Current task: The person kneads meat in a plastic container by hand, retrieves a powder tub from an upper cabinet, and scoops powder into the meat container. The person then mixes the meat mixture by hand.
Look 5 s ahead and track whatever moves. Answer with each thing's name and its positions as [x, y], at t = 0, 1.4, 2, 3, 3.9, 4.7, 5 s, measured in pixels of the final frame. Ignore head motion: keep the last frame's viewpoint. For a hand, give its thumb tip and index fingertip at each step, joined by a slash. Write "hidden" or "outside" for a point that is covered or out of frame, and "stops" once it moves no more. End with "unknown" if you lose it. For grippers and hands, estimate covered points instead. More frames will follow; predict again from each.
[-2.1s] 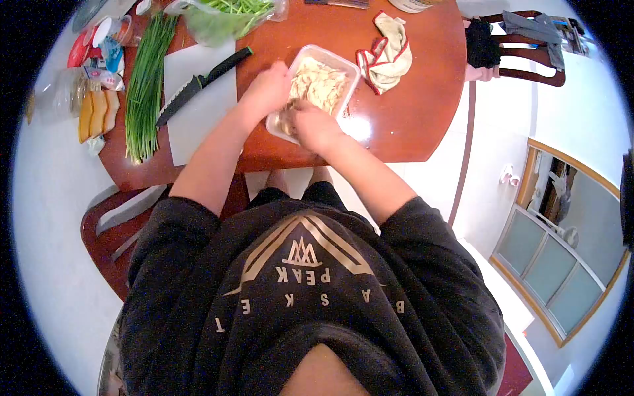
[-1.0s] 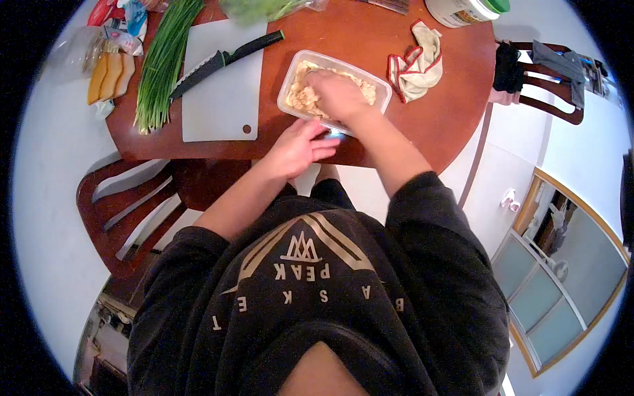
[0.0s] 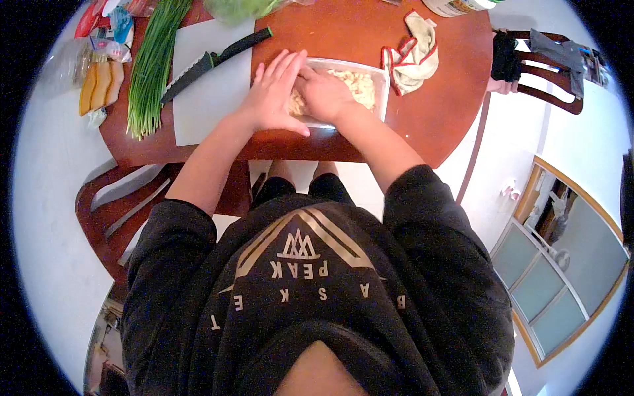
right hand: [310, 100]/[300, 86] [314, 94]/[305, 82] [320, 88]/[316, 84] [309, 105]/[297, 92] [317, 97]/[309, 76] [308, 100]/[298, 83] [315, 99]/[309, 75]

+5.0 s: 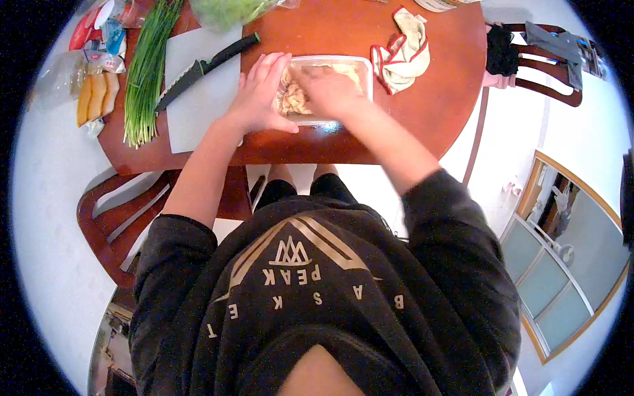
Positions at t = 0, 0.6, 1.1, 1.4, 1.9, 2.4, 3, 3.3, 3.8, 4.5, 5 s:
pale raw meat pieces: [316, 91] [317, 92] [312, 96] [318, 91] [313, 95] [312, 93] [301, 97] [311, 92] [313, 92] [306, 96] [305, 94]
left hand: [291, 127]/[287, 56] [289, 128]/[286, 58] [289, 126]/[285, 57] [290, 126]/[284, 57] [291, 128]/[283, 58] [290, 130]/[283, 59] [290, 129]/[275, 54] [287, 127]/[272, 54] [285, 128]/[279, 59] stops
right hand: [304, 102]/[297, 78] [297, 104]/[280, 96] [308, 98]/[298, 84] [292, 104]/[293, 85] [300, 101]/[301, 79] [318, 86]/[322, 74] [287, 107]/[297, 85] [289, 109]/[280, 83] [288, 99]/[280, 94] [312, 102]/[296, 89] [311, 94]/[298, 87]

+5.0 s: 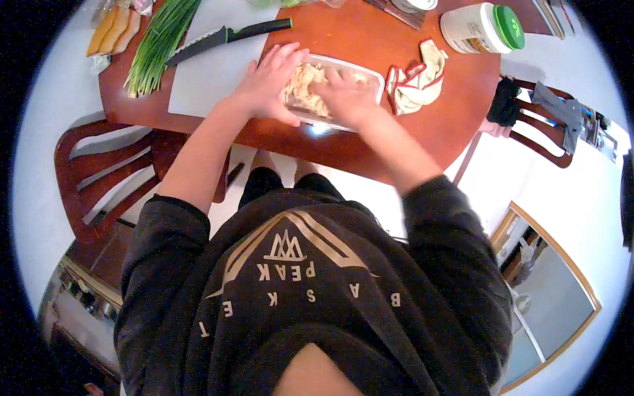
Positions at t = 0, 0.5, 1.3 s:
right hand: [325, 93]/[314, 82] [302, 90]/[296, 79] [308, 97]/[300, 90]

